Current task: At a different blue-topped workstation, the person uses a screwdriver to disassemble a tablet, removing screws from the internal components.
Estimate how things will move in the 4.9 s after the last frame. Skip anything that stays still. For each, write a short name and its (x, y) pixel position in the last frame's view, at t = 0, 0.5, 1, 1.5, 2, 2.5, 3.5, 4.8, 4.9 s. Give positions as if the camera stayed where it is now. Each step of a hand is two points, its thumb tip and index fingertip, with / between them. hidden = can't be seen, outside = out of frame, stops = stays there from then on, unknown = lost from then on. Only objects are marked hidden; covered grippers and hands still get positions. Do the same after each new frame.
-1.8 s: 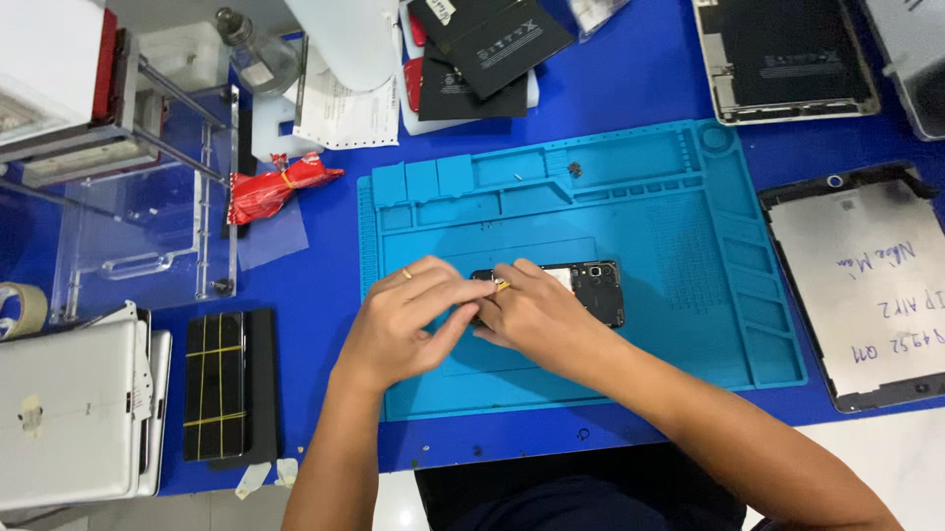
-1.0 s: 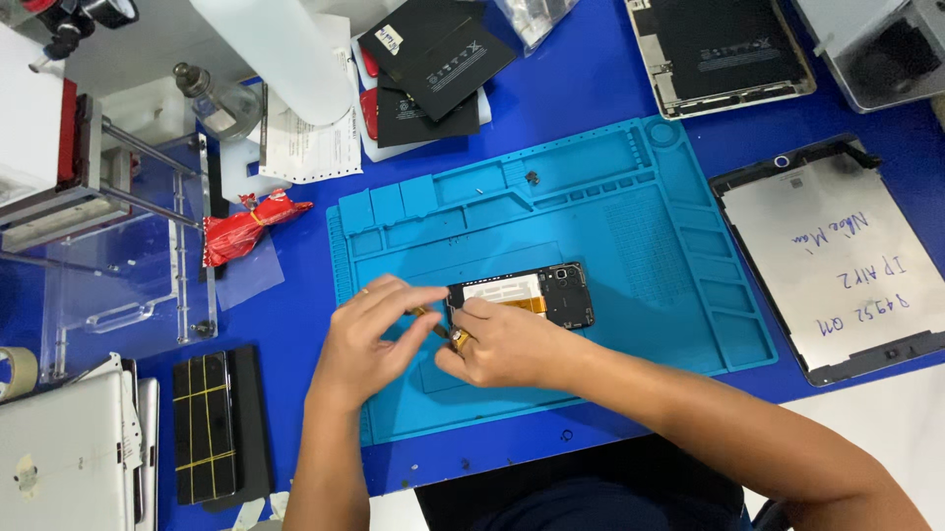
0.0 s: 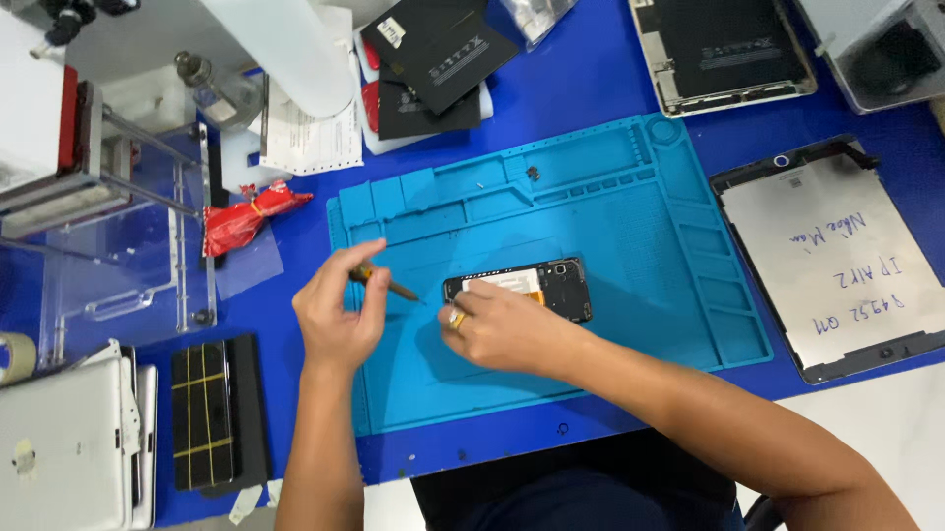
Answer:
yellow precision screwdriver: (388, 285) (367, 286) (365, 301) (380, 299) (379, 318) (377, 336) hidden (336, 313) (336, 313)
bunch of clear zip bags with labelled parts: (537, 18) (537, 18) (537, 18) (537, 18) outside outside (473, 164) (416, 165) (413, 167)
left hand: (387, 273)/(388, 252) (368, 271)/(366, 248) (388, 284)/(391, 259) (403, 292)/(399, 289) (403, 280)/(400, 288) (400, 277)/(400, 288) (396, 173)/(427, 156) (317, 164)/(323, 214) (309, 163)/(319, 215)
right hand: (464, 332)/(450, 337) (460, 286)/(467, 287) (479, 230)/(472, 222) (552, 75)/(573, 41) (509, 28)/outside (544, 16)/outside (511, 242)/(537, 164) (512, 239)/(531, 172) (512, 239)/(531, 172)

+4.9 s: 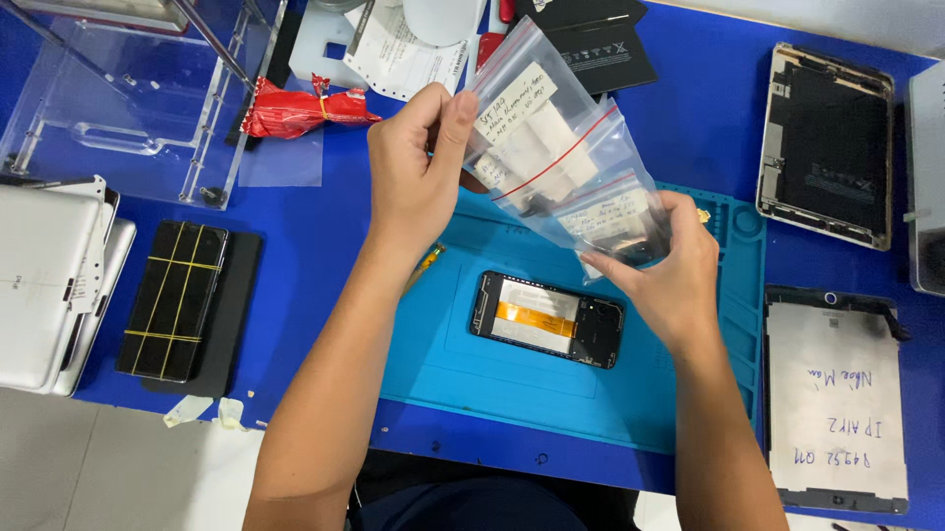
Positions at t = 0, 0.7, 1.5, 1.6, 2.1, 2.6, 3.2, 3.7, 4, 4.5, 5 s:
left hand: (470, 107)/(441, 162) (337, 84)/(365, 100) (371, 95)/(387, 103) (387, 97)/(400, 105) (364, 97)/(380, 106) (350, 100)/(366, 107) (354, 102)/(372, 109) (359, 103)/(376, 106) (360, 102)/(378, 107) (365, 101)/(383, 106) (433, 98)/(449, 113)

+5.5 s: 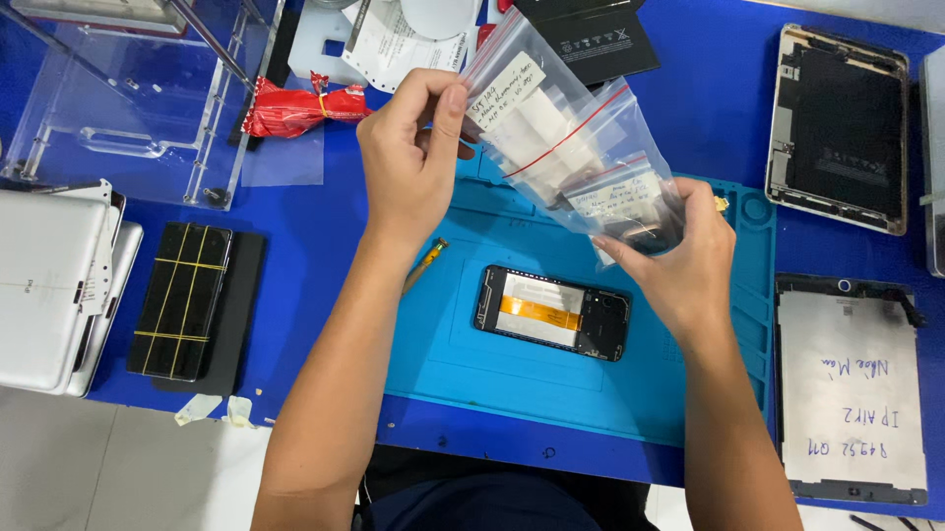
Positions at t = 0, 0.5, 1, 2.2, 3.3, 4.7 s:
bunch of clear zip bags with labelled parts: (570, 150) (576, 156) (543, 149) (538, 153) (562, 159) (557, 144)
left hand: (459, 99)/(471, 103) (506, 138)/(506, 111) (453, 92)/(427, 112) (416, 87)/(407, 103) (516, 133)/(484, 81) (454, 90)/(462, 85)
right hand: (596, 248)/(656, 198) (597, 248)/(657, 197) (593, 253)/(647, 198) (590, 258)/(640, 200) (589, 258)/(641, 197) (649, 230)/(641, 168)

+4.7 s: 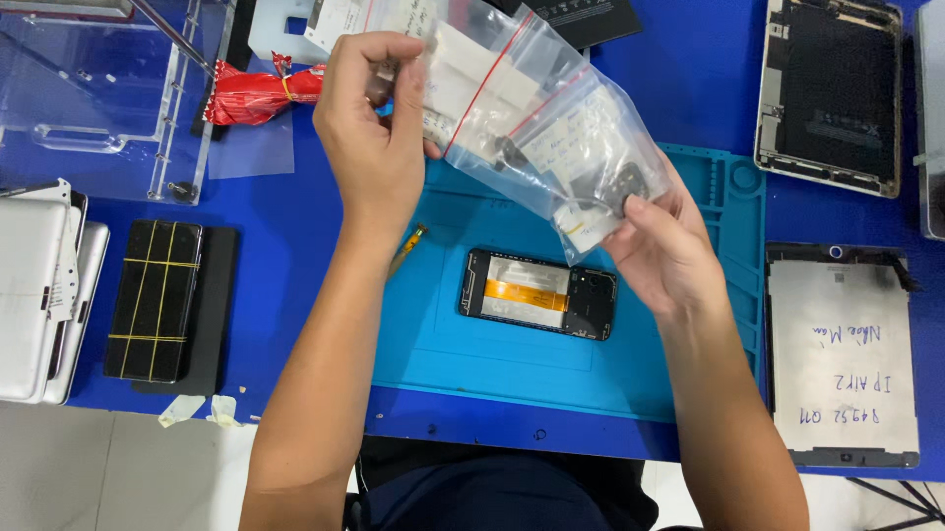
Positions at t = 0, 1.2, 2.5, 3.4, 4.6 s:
bunch of clear zip bags with labelled parts: (529, 121) (548, 125) (496, 130) (522, 151) (559, 196)
left hand: (412, 67)/(421, 61) (477, 96)/(470, 57) (405, 86)/(424, 66) (487, 144)/(492, 55) (498, 181)/(534, 177)
right hand: (630, 209)/(622, 143) (615, 213)/(657, 164) (603, 223)/(590, 181) (561, 258)/(582, 176) (587, 235)/(622, 166)

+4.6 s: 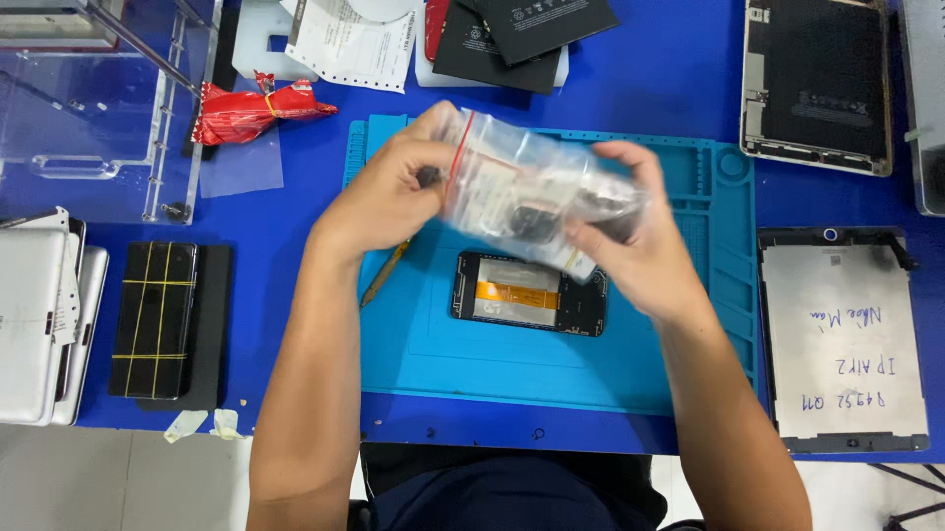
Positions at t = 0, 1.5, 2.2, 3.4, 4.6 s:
bunch of clear zip bags with labelled parts: (537, 195) (544, 165) (615, 95) (662, 91) (662, 91)
small clear bag with a black square part: hidden (435, 141) (359, 150) (391, 221) (531, 179)
left hand: (475, 184)/(509, 178) (370, 82)/(394, 104) (305, 79)/(337, 103) (433, 141)/(435, 177) (529, 169)/(520, 160)
right hand: (567, 233)/(599, 162) (618, 193)/(589, 150) (670, 145)/(649, 110) (674, 150)/(699, 108) (593, 182)/(592, 160)

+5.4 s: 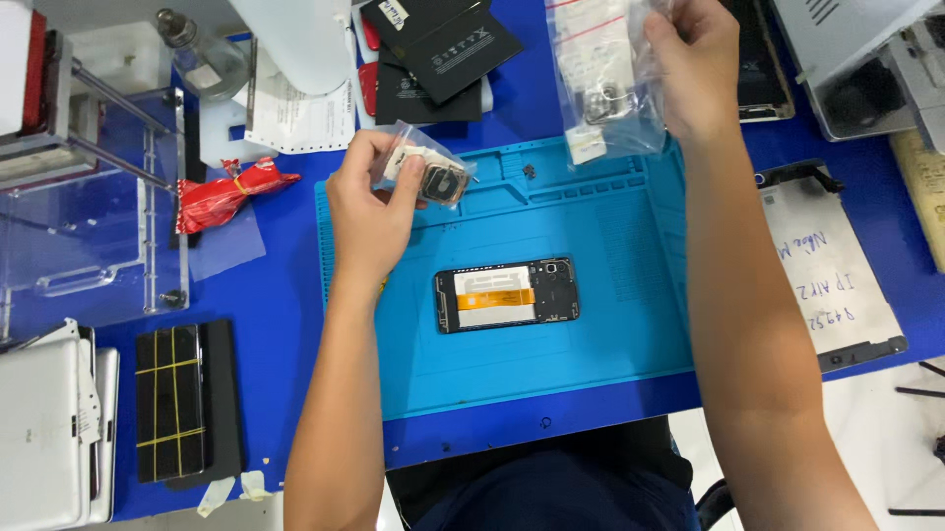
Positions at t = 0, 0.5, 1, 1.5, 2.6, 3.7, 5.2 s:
bunch of clear zip bags with labelled parts: (605, 77) (627, 81) (628, 96) (637, 102) (641, 106) (640, 111) (657, 116)
small clear bag with a black square part: (428, 171) (457, 177) (456, 177) (459, 180) (458, 178) (465, 172) (471, 172)
left hand: (419, 162)/(409, 166) (448, 167)/(433, 171) (447, 169)/(434, 172) (452, 173)/(439, 175) (447, 170)/(437, 169) (447, 168)/(439, 147) (447, 169)/(436, 124)
right hand: (651, 26)/(658, 34) (686, 50)/(718, 16) (677, 54)/(696, 25) (715, 51)/(704, 45) (720, 47)/(711, 36) (707, 56)/(712, 37) (747, 58)/(737, 41)

